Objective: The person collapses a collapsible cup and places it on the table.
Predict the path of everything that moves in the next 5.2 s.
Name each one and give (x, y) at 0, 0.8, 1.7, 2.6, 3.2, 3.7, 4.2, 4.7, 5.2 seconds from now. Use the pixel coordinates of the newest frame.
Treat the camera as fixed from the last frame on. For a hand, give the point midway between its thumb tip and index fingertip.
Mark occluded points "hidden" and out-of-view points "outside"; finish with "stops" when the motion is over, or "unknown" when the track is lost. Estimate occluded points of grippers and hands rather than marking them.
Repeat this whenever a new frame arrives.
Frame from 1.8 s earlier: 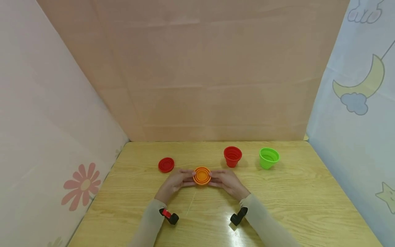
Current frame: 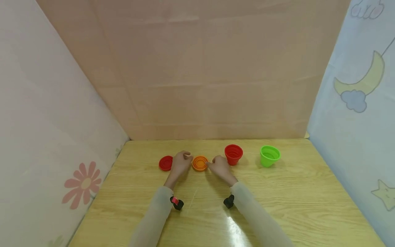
red collapsible cup: (233, 154) (233, 154) (235, 154) (232, 158) (224, 173) (219, 177) (216, 180) (216, 181) (216, 186)
left hand: (195, 157) (228, 154) (235, 154) (233, 158) (226, 174) (220, 180) (217, 182) (216, 181) (214, 180)
right hand: (212, 168) (245, 155) (243, 154) (239, 159) (231, 175) (227, 181) stops

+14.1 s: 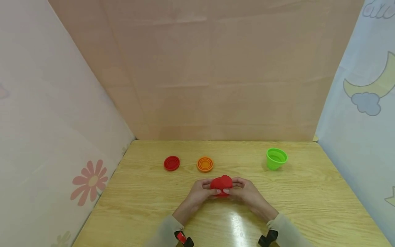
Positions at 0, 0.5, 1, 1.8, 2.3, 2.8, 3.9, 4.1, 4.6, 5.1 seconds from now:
red collapsible cup: (222, 185) (222, 184) (223, 184) (222, 186) (222, 184) (222, 183) (222, 192) (221, 193) (220, 194) (223, 190)
right hand: (229, 189) (229, 188) (226, 188) (224, 188) (230, 181) (232, 182) (228, 188) (228, 189) (228, 190) (230, 186)

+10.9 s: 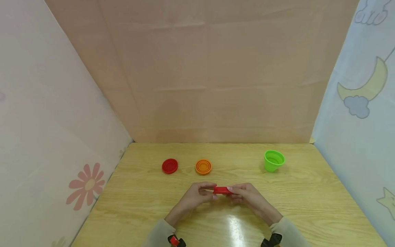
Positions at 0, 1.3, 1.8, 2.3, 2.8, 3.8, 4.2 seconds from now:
red collapsible cup: (223, 190) (221, 188) (223, 188) (225, 188) (233, 177) (239, 167) (238, 168)
left hand: (220, 193) (219, 189) (220, 188) (220, 186) (230, 176) (236, 166) (236, 168)
right hand: (229, 193) (233, 188) (235, 188) (237, 187) (245, 177) (250, 166) (251, 167)

